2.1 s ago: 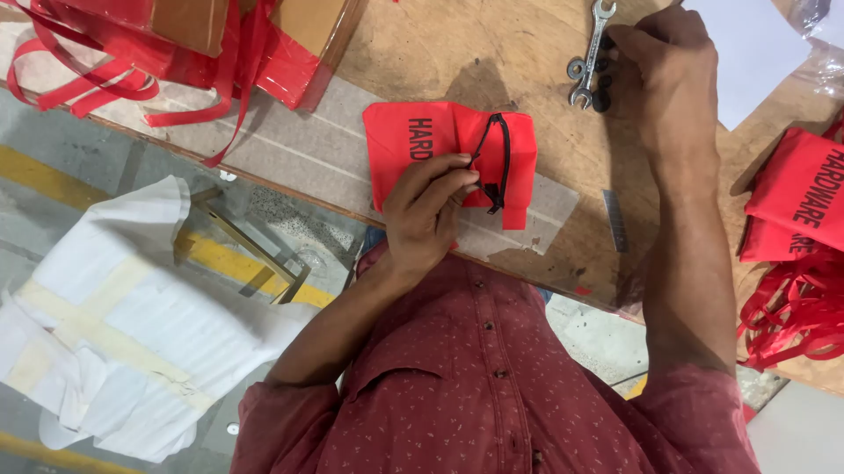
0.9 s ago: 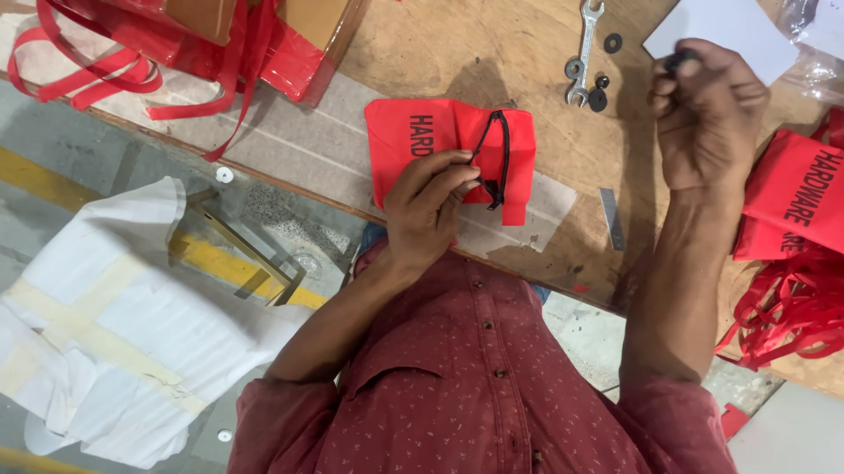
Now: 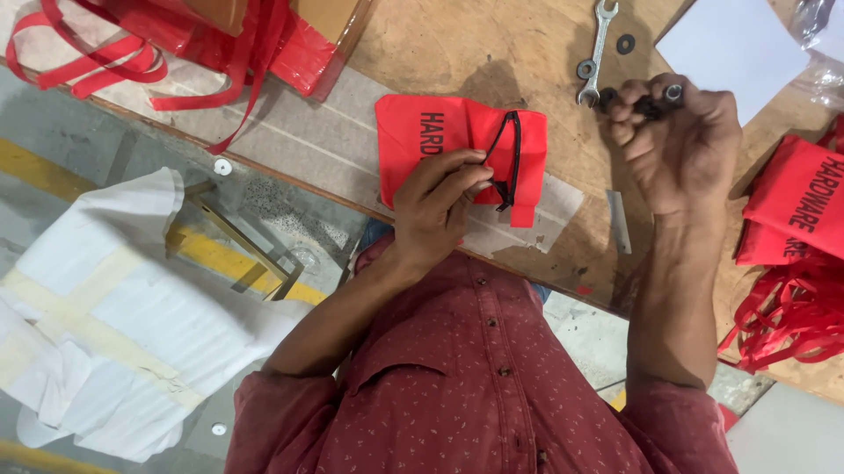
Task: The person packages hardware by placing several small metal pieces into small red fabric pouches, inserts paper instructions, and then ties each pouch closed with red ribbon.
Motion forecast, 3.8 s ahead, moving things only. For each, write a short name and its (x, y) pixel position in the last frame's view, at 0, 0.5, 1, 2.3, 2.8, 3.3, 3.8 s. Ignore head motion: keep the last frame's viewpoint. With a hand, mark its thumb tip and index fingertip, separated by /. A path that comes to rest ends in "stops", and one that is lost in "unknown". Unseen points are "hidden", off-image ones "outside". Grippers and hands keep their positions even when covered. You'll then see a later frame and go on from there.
small silver wrench: (597, 54) (597, 54) (597, 54) (597, 54) (597, 54) (597, 54) (664, 17)
right hand: (686, 87)/(656, 105) (595, 128)/(511, 135) (606, 112)/(615, 88) (634, 56)/(636, 39) (590, 82)/(602, 62) (584, 77)/(596, 62) (590, 66)/(614, 56)

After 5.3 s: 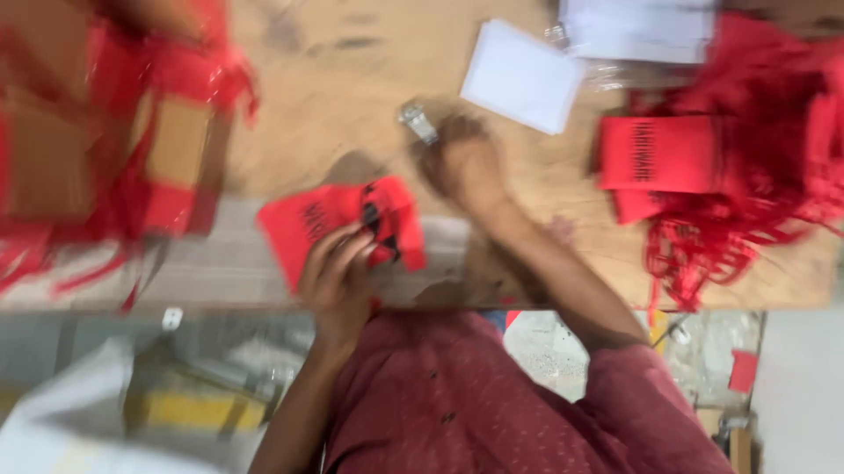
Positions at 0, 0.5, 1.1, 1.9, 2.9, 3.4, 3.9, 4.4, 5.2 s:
red HARDWARE zipper pouch: (340, 226) (362, 226) (297, 247) (319, 240) (322, 232) (332, 240) (310, 251) (310, 251) (328, 239)
small silver wrench: (425, 132) (453, 136) (346, 242) hidden hidden hidden hidden hidden hidden
folded white paper: (524, 76) (524, 76) (524, 76) (524, 76) (524, 76) (482, 95) (456, 130) (422, 218) (423, 232)
left hand: (364, 246)/(363, 238) (368, 245)/(367, 235) (352, 249)/(349, 238) (382, 256)/(367, 218) (364, 274)/(369, 246) (355, 268)/(368, 250) (407, 252)/(384, 210) (405, 245)/(409, 226) (377, 243)/(366, 243)
right hand: (425, 151)/(443, 140) (430, 172)/(442, 154) (404, 212)/(413, 191) (405, 198)/(402, 184) (394, 285)/(379, 263) (484, 122)/(495, 74) (478, 132)/(481, 127) (437, 237)/(441, 216) (450, 256)/(453, 234)

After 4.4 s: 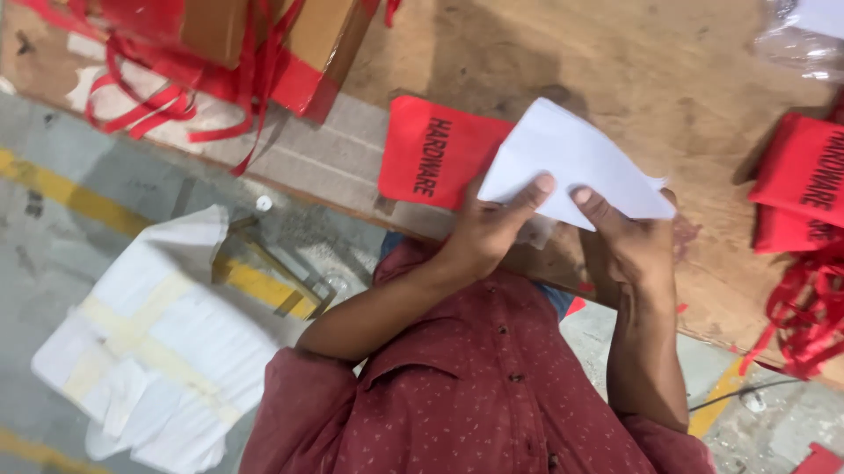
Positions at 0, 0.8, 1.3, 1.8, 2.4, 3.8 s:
red HARDWARE zipper pouch: (452, 158) (471, 153) (490, 148) (479, 145) (480, 147) (468, 150)
folded white paper: (570, 165) (552, 184) (515, 200) (518, 194) (506, 203) (516, 185)
left hand: (543, 187)/(551, 169) (507, 179)/(496, 175) (493, 162)/(484, 158) (491, 171)/(483, 142) (499, 145)/(509, 125) (492, 189)/(497, 160)
right hand: (581, 190)/(592, 168) (581, 217)/(593, 194) (545, 238)/(545, 200) (540, 211)/(545, 183) (531, 226)/(525, 190) (503, 193)/(505, 182)

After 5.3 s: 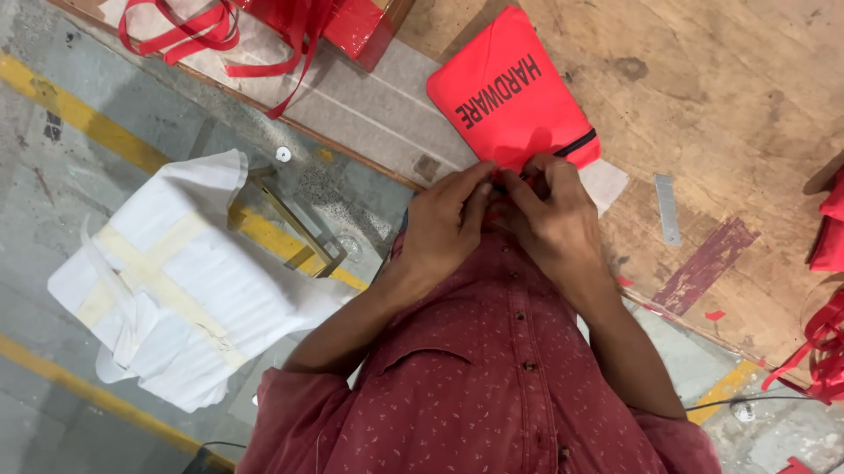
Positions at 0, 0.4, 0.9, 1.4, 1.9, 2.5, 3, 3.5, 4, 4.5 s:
red HARDWARE zipper pouch: (512, 103) (507, 103) (513, 94) (518, 103) (513, 98) (532, 85) (617, 35) stops
red ribbon: hidden hidden hidden hidden hidden hidden hidden (376, 170) (358, 157) (420, 190)
left hand: (483, 188)/(491, 161) (494, 204)/(495, 158) (493, 197)/(490, 143) (501, 198)/(496, 141) (506, 192)/(487, 145) (521, 178)/(515, 131) (404, 150)/(395, 141) (320, 165)/(296, 144) (377, 165)/(371, 161) (443, 181)/(470, 186)
right hand: (505, 207)/(504, 170) (511, 188)/(517, 178) (514, 202)/(506, 175) (514, 201)/(512, 177) (550, 202)/(542, 176) (593, 105)/(601, 90) (605, 129)/(622, 108) (557, 202)/(550, 195) (547, 183)/(544, 179) (474, 265)/(479, 214)

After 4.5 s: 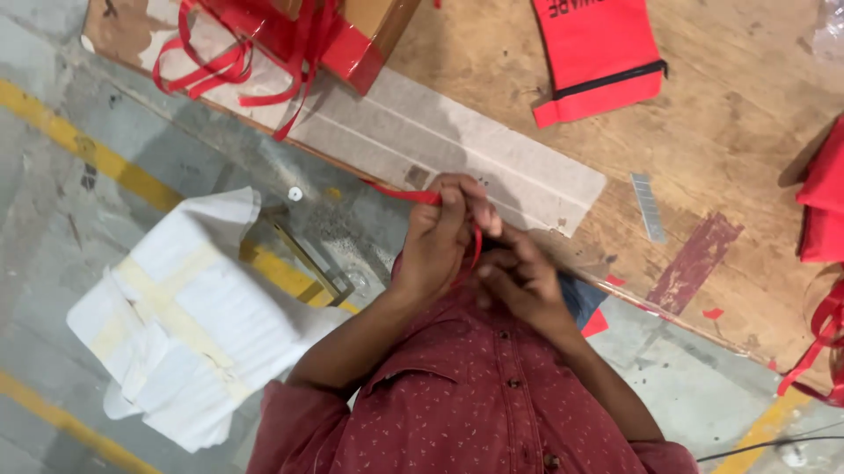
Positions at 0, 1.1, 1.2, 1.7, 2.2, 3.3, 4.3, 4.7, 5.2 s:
red HARDWARE zipper pouch: (600, 46) (600, 46) (600, 46) (600, 46) (600, 46) (589, 74) stops
red ribbon: (429, 199) (489, 216) (495, 219) (516, 244) (534, 236) (538, 233) (519, 207) (517, 211) (515, 213)
left hand: (449, 190)/(476, 194) (478, 194)/(497, 196) (479, 194)/(502, 198) (508, 226)/(536, 219) (539, 217)/(527, 232) (556, 134)/(544, 156) (546, 142)/(545, 162) (545, 146)/(545, 163) (545, 139)/(544, 146)
right hand: (487, 273)/(490, 224) (521, 236)/(518, 232) (535, 229)/(527, 222) (531, 237)/(527, 229) (538, 232)/(546, 217) (571, 197)/(563, 198) (557, 167)/(548, 170) (554, 169)/(581, 165) (547, 169)/(578, 156)

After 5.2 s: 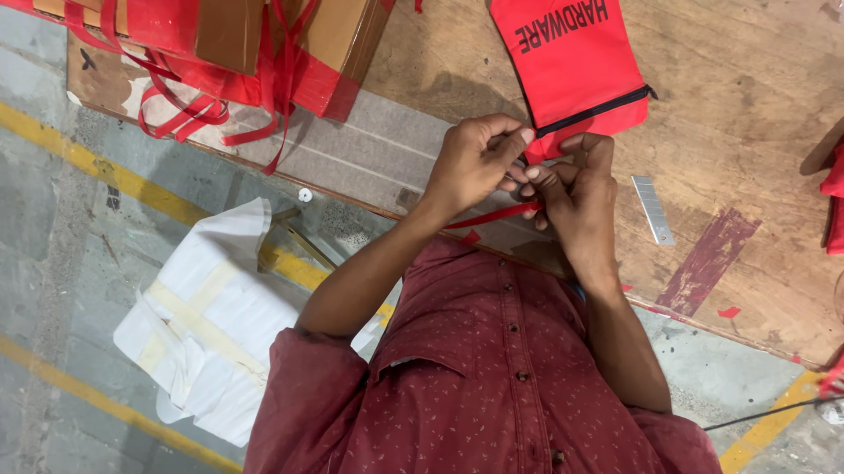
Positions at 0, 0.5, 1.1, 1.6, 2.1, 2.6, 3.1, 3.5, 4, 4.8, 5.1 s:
red HARDWARE zipper pouch: (571, 63) (567, 62) (557, 56) (516, 95) (480, 209) (480, 182) (524, 262) (512, 220) (530, 252) (507, 203) (542, 174)
red ribbon: (505, 213) (523, 163) (523, 162) (504, 159) (513, 192) (500, 176) (553, 166) (552, 153) (563, 174) (564, 136) (587, 130)
left hand: (529, 133)/(532, 139) (513, 150)/(524, 149) (517, 173)/(526, 163) (475, 164)/(502, 161) (465, 229)/(476, 190) (470, 141)/(498, 144) (535, 186)/(550, 159) (523, 186)/(532, 149) (542, 194)/(558, 171) (539, 152)/(564, 132) (533, 148)/(552, 123)
right hand: (535, 164)/(566, 147) (517, 175)/(535, 130) (529, 148)/(538, 134) (553, 157)/(534, 150) (580, 178)/(576, 178) (562, 187)/(544, 178) (566, 150)/(551, 142) (576, 117)/(564, 107) (572, 141)/(555, 145) (575, 149)/(590, 129) (655, 113)/(669, 126)

